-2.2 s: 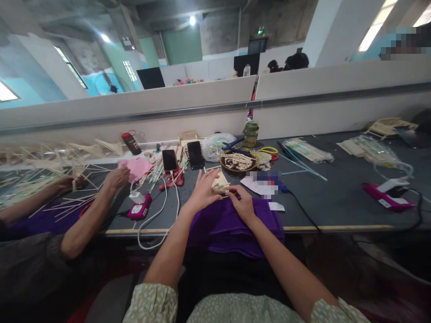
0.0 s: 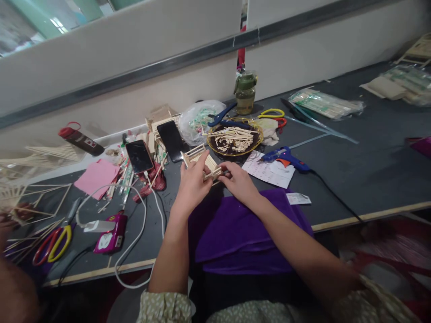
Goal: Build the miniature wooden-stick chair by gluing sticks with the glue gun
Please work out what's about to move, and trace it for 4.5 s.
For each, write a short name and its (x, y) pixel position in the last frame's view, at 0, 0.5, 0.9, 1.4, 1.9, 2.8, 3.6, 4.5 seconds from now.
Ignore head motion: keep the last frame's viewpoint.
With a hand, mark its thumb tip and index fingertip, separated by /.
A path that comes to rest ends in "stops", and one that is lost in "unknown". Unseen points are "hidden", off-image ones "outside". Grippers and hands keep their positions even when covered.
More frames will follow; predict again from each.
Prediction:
left hand: (208, 178)/(211, 152) (210, 177)/(211, 151) (210, 178)/(211, 151) (210, 179)/(205, 149) (210, 180)/(205, 150) (212, 181)/(201, 152) stops
right hand: (221, 177)/(217, 171) (217, 176)/(213, 166) (215, 176)/(212, 170) (215, 177)/(213, 176) (214, 177)/(212, 176) (233, 147)/(231, 149) (211, 180)/(212, 179) (213, 182)/(211, 181)

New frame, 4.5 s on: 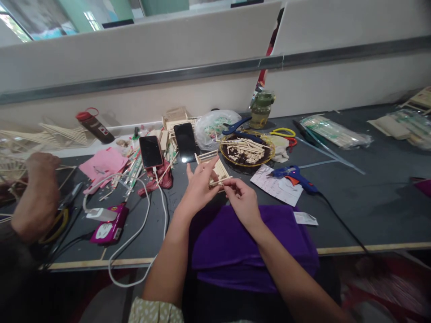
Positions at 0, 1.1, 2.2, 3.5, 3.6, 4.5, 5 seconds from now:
right hand: (225, 187)/(222, 185) (231, 183)/(229, 168) (227, 181)/(218, 166) (229, 181)/(226, 182) stops

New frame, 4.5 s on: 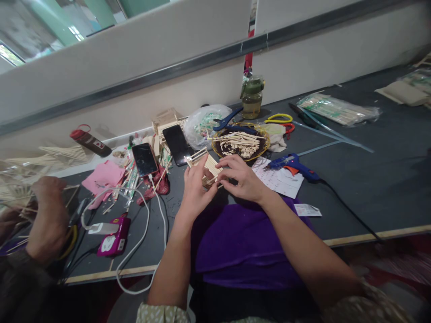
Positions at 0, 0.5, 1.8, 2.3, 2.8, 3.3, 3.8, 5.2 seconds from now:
right hand: (223, 180)/(219, 183) (223, 180)/(220, 182) (221, 178)/(213, 169) (222, 178)/(213, 170) (222, 178)/(213, 169) (222, 177)/(214, 167) (296, 162)/(294, 164) (302, 166)/(301, 160)

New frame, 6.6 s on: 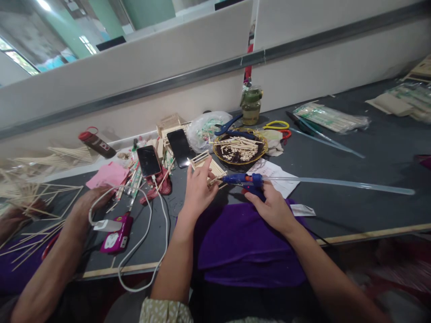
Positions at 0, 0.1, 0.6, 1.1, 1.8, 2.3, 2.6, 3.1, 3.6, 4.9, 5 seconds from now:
blue hot glue gun: (248, 181) (248, 181) (248, 181) (248, 181) (249, 181) (250, 181) (251, 181) (260, 176) stops

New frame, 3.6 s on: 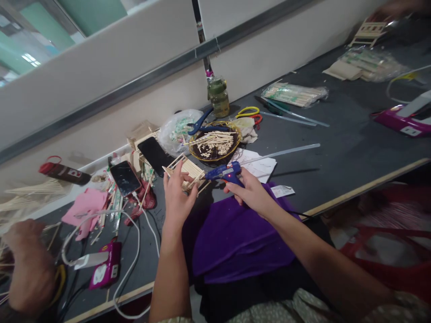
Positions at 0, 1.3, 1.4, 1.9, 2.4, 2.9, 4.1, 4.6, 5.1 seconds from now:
blue hot glue gun: (228, 172) (226, 173) (226, 173) (226, 173) (226, 173) (227, 173) (227, 172) (263, 155) (262, 159)
right hand: (225, 183)/(228, 177) (224, 184)/(229, 180) (224, 184)/(229, 180) (224, 184)/(229, 180) (225, 183)/(229, 179) (225, 183)/(229, 179) (225, 184)/(228, 177) (260, 164)/(264, 167) (265, 162)/(272, 162)

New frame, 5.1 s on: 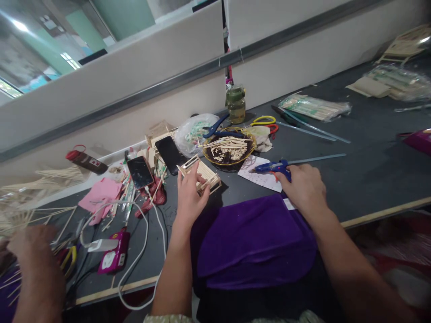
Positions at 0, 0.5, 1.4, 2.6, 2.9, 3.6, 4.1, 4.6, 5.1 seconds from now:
left hand: (207, 185)/(199, 162) (207, 186)/(199, 162) (208, 186)/(199, 162) (208, 186)/(200, 162) (207, 186)/(199, 162) (179, 183)/(181, 171) (179, 187)/(185, 178) (178, 186)/(183, 178) (178, 183)/(184, 176)
right hand: (279, 171)/(286, 172) (231, 180)/(227, 183) (228, 188)/(225, 190) (230, 186)/(226, 189) (237, 184)/(232, 184) (238, 185)/(233, 185) (235, 185)/(235, 189) (237, 136)/(236, 139) (239, 155)/(241, 155)

